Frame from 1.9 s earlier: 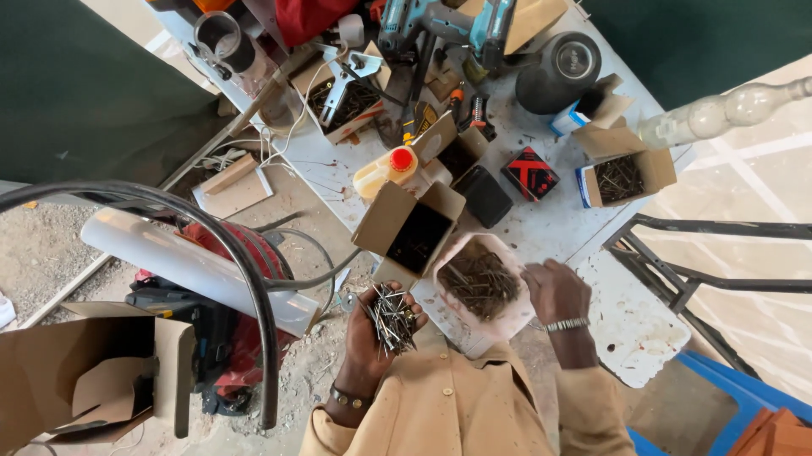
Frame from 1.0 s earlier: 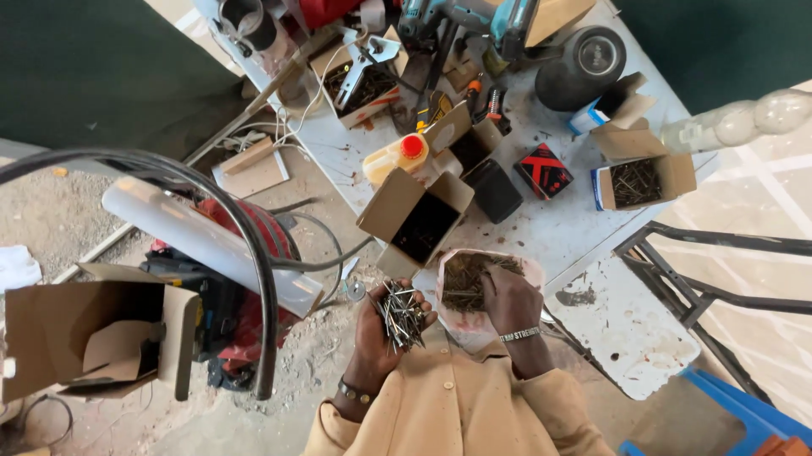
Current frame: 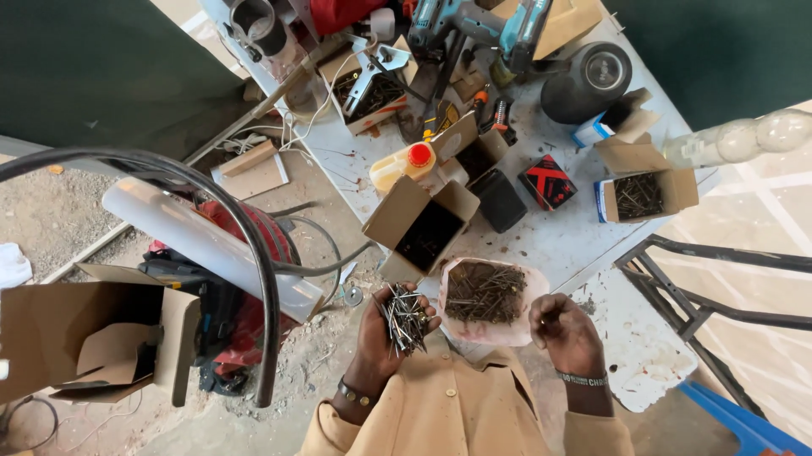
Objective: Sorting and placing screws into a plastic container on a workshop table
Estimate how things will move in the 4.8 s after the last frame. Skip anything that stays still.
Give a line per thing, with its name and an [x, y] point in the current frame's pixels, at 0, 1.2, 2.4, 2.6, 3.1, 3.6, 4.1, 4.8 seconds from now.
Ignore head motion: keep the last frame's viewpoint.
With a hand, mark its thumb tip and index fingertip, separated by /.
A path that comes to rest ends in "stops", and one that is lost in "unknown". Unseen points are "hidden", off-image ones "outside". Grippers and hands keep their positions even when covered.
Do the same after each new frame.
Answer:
right hand: [560, 317]/[544, 314] [493, 297]/[502, 303] [502, 292]/[500, 292] [504, 294]/[506, 287] [504, 293]/[511, 296] [503, 294]/[502, 290] [504, 286]/[496, 285] [531, 313]/[545, 314]

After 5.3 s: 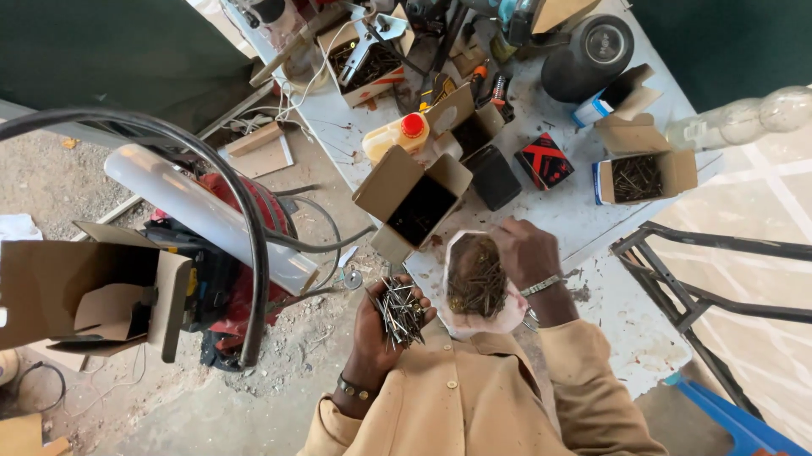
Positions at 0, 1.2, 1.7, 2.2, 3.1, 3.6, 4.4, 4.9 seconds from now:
pinkish-white plastic container of screws: [480, 281] [492, 269] stops
right hand: [490, 237]/[490, 234] [509, 272]/[515, 257] [508, 287]/[510, 291] [515, 278]/[515, 286] [504, 261]/[506, 260] [503, 276]/[499, 277] [567, 281]/[556, 272] [541, 282]/[555, 277]

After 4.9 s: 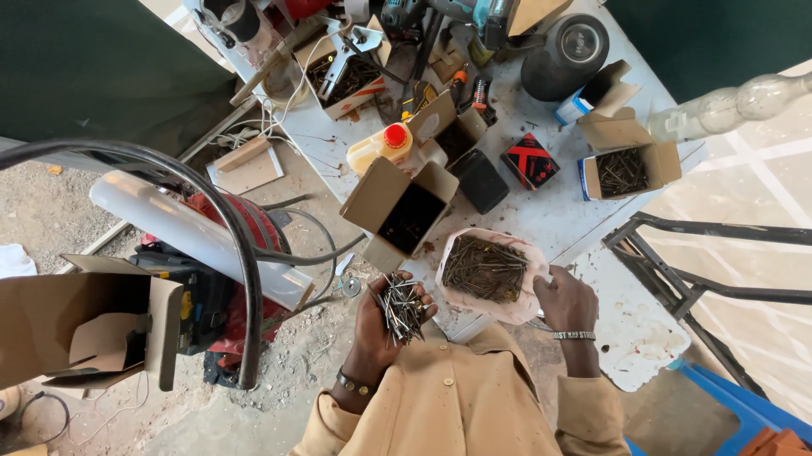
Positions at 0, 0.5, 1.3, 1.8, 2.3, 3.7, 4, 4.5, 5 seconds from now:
pinkish-white plastic container of screws: [490, 272] [481, 292] stops
right hand: [536, 279]/[549, 274] [503, 278]/[506, 257] [482, 264]/[501, 255] [506, 310]/[498, 309] [563, 269]/[541, 262] [570, 267]/[537, 257] [511, 290]/[502, 281] [475, 292]/[471, 285] [487, 292]/[484, 288]

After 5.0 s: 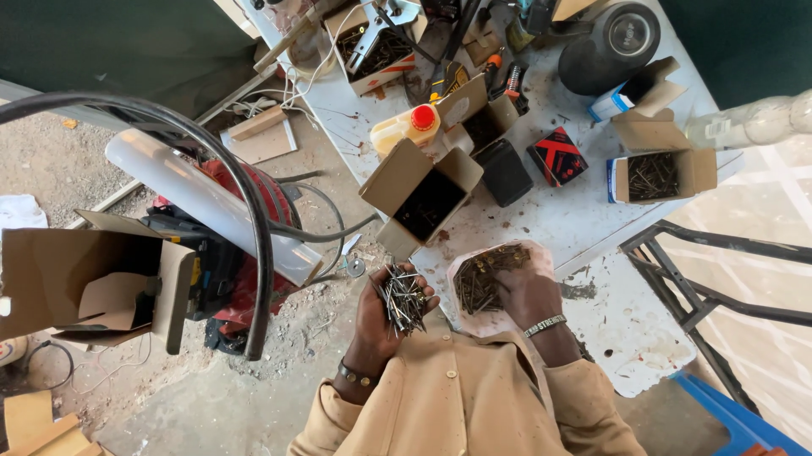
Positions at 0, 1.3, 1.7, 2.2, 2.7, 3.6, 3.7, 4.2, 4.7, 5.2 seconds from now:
large handful of long silver screws: [403, 299] [401, 300] [398, 303] [394, 302] [385, 299] [375, 285] stops
small bunch of dark and brass screws: hidden [503, 265] [506, 249] [483, 244] hidden hidden hidden hidden hidden hidden
left hand: [389, 268]/[413, 268] [387, 268]/[411, 267] [386, 271]/[405, 272] [378, 271]/[399, 271] [370, 268]/[391, 269] [361, 256]/[379, 256] stops
right hand: [497, 286]/[494, 282] [514, 256]/[494, 246] [520, 234]/[493, 222] [493, 240]/[474, 210] [490, 199]/[480, 200] [496, 133]/[493, 135] [489, 138]/[498, 131] [506, 111]/[499, 119] [504, 113]/[499, 118] [492, 115]/[489, 117]

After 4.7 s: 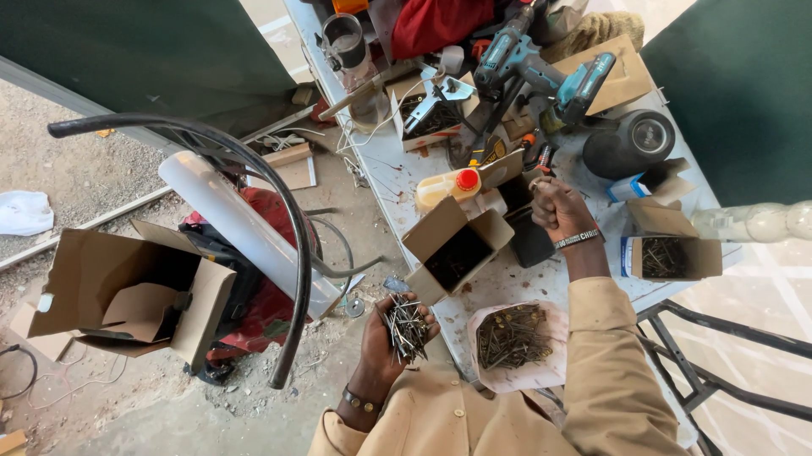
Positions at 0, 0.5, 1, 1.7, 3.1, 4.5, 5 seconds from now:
large handful of long silver screws: [406, 327] [405, 326] [405, 327] [410, 331] [408, 339] [443, 358] [426, 352]
small bunch of dark and brass screws: hidden hidden [553, 198] [551, 231] hidden hidden hidden
left hand: [394, 297]/[413, 299] [395, 297]/[413, 298] [394, 296]/[412, 299] [401, 299]/[421, 302] [397, 306]/[415, 308] [430, 326]/[448, 330] [413, 322]/[431, 324]
right hand: [539, 185]/[533, 188] [525, 185]/[523, 186] [557, 180]/[551, 178] [558, 228]/[554, 184] [596, 231]/[596, 224] [502, 262]/[494, 257] [497, 264]/[495, 268]

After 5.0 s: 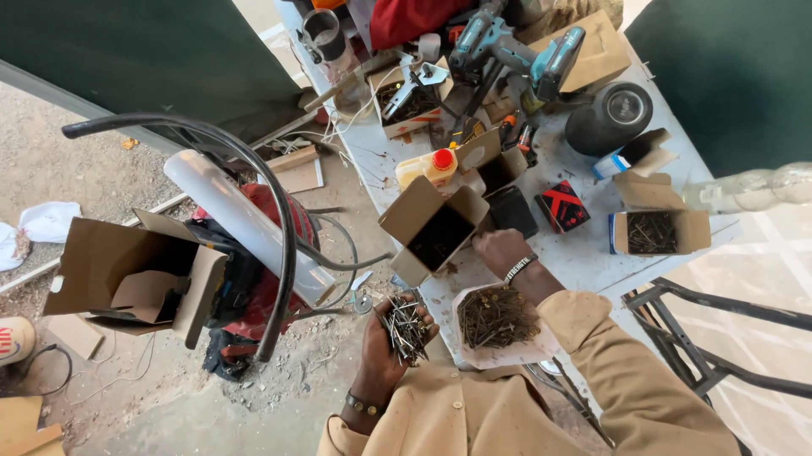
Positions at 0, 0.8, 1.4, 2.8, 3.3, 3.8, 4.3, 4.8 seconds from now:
pinkish-white plastic container of screws: [500, 322] [500, 322] [500, 322] [500, 317] [510, 316] [588, 315] [568, 336] [551, 326]
large handful of long silver screws: [406, 327] [391, 333] [473, 316] hidden hidden hidden hidden hidden
left hand: [394, 298]/[411, 300] [378, 304]/[397, 303] [468, 282]/[487, 291] [475, 314]/[455, 290] [476, 300]/[473, 288] [493, 268]/[495, 260] [522, 214]/[528, 207] [534, 190]/[531, 197]
right hand: [487, 247]/[485, 251] [525, 265]/[529, 265] [558, 324]/[556, 322] [525, 264]/[527, 255] [556, 314]/[549, 321] [644, 334]/[648, 362] [622, 354]/[611, 360] [607, 333]/[596, 339]

